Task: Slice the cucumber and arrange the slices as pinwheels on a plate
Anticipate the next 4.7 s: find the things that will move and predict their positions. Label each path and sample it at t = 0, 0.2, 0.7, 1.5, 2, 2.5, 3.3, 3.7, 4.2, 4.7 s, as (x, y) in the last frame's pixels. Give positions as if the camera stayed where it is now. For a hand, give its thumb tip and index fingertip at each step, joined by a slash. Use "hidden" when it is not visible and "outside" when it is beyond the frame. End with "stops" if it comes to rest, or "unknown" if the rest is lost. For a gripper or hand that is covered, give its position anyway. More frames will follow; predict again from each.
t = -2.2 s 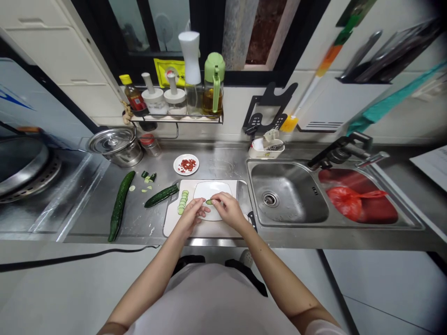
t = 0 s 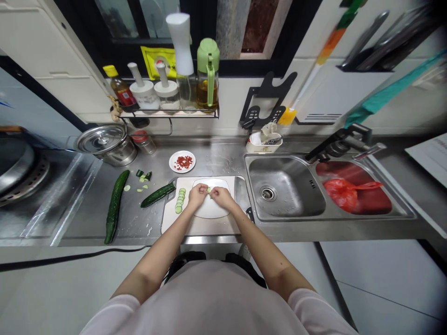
left hand: (208, 191)/(208, 187) (206, 191)/(208, 187) (207, 190)/(210, 189) (208, 185)/(209, 183) (207, 183)/(209, 181) (207, 184)/(209, 180) (204, 187)/(204, 183) (195, 207)/(196, 204) (178, 213)/(175, 210) (179, 210)/(175, 212)
right hand: (212, 193)/(210, 196) (212, 191)/(211, 193) (212, 193)/(211, 191) (212, 190)/(211, 188) (212, 188)/(211, 187) (212, 190)/(211, 188) (214, 190)/(213, 188) (216, 198)/(213, 196) (225, 207)/(222, 205) (226, 209)/(221, 206)

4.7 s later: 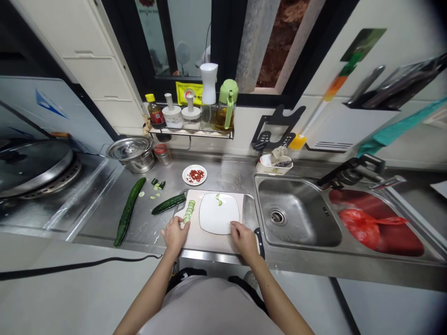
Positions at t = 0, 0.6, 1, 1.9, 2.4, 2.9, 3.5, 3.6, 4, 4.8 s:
thin cucumber slice: (186, 221) (206, 215) (212, 217) (212, 220) (212, 220) (212, 217) (219, 203) (219, 202) stops
left hand: (187, 222)/(183, 223) (206, 214)/(204, 210) (210, 216)/(209, 213) (208, 218)/(208, 211) (214, 218)/(211, 209) (213, 217)/(212, 211) (218, 205)/(216, 203) (217, 205)/(216, 202) (216, 200)/(217, 199) (215, 200)/(216, 198)
right hand: (233, 226)/(229, 223) (211, 214)/(209, 213) (212, 213)/(214, 215) (213, 213)/(216, 217) (213, 218)/(216, 221) (213, 217)/(216, 220) (222, 204)/(221, 205) (222, 203)/(222, 204) (223, 198)/(221, 199) (221, 197)/(221, 197)

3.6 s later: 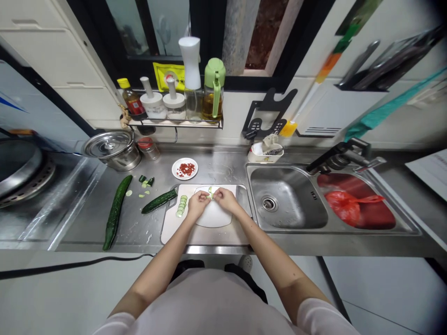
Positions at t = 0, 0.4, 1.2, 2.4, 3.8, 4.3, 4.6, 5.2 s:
thin cucumber slice: (180, 213) (180, 213) (180, 213) (180, 213) (180, 213) (205, 208) (206, 207) (207, 204)
left hand: (210, 198)/(208, 195) (208, 194)/(209, 192) (208, 193)/(208, 191) (210, 191)/(208, 192) (182, 212)/(179, 213) (202, 206)/(200, 206) (205, 204)/(205, 202) (210, 206)/(206, 197)
right hand: (214, 196)/(215, 196) (215, 191)/(213, 191) (214, 190)/(213, 190) (215, 194)/(217, 194) (227, 208)/(226, 210) (209, 206)/(206, 207) (210, 207)/(207, 207) (211, 209)/(210, 212)

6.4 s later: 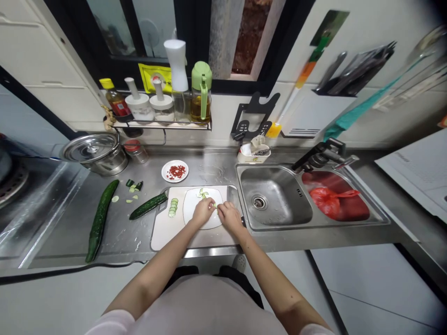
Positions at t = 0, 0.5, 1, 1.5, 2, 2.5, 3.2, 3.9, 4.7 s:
thin cucumber slice: (171, 214) (171, 214) (171, 214) (171, 214) (171, 214) (171, 214) (171, 214) (172, 209) (192, 201)
left hand: (213, 206)/(215, 204) (215, 205)/(214, 204) (215, 204)/(214, 203) (215, 204)/(215, 202) (215, 204)/(215, 202) (201, 214)/(201, 212) (171, 215)/(167, 215) (174, 206)/(171, 206) (187, 199)/(191, 197)
right hand: (219, 209)/(218, 209) (219, 210)/(217, 209) (219, 210)/(217, 209) (219, 210)/(217, 208) (219, 209)/(217, 208) (230, 207)/(227, 205) (227, 209)/(225, 206) (217, 208)/(214, 207) (196, 201)/(192, 201)

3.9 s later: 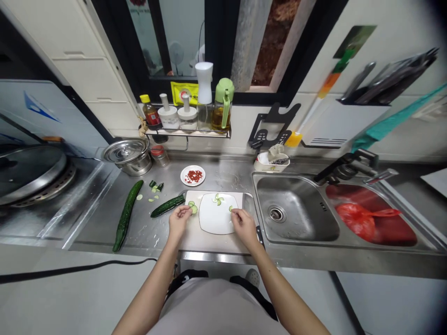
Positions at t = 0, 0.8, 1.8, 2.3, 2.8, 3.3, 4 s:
thin cucumber slice: (190, 210) (211, 204) (213, 202) (214, 202) (215, 201) (225, 210) (231, 209)
left hand: (193, 208)/(189, 207) (207, 201)/(209, 201) (212, 203)/(209, 193) (214, 203)/(213, 194) (214, 204)/(213, 196) (228, 211)/(224, 205) (229, 213)/(228, 210)
right hand: (234, 214)/(230, 212) (215, 204)/(211, 204) (214, 208)/(215, 212) (215, 206)/(216, 209) (214, 206)/(217, 209) (228, 210)/(230, 209) (237, 210)/(234, 211)

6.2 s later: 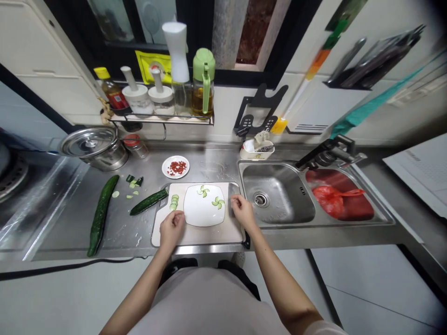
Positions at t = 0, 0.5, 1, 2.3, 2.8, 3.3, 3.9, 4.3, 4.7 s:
thin cucumber slice: (173, 207) (173, 207) (172, 207) (193, 201) (197, 197) (199, 195) (202, 197) (203, 213) (202, 214)
left hand: (183, 216)/(183, 214) (171, 217)/(170, 215) (169, 209)/(167, 207) (191, 198)/(190, 195) (195, 193)/(196, 189) (200, 197)/(194, 185) (203, 201)/(202, 192) (203, 210)/(203, 205) (198, 215)/(202, 210)
right hand: (233, 200)/(230, 200) (224, 214)/(221, 214) (224, 217)/(221, 215) (200, 199)/(198, 197) (202, 197)/(198, 198) (202, 201)/(200, 203) (204, 204)/(204, 208) (206, 213)/(204, 216) (206, 217)/(204, 219)

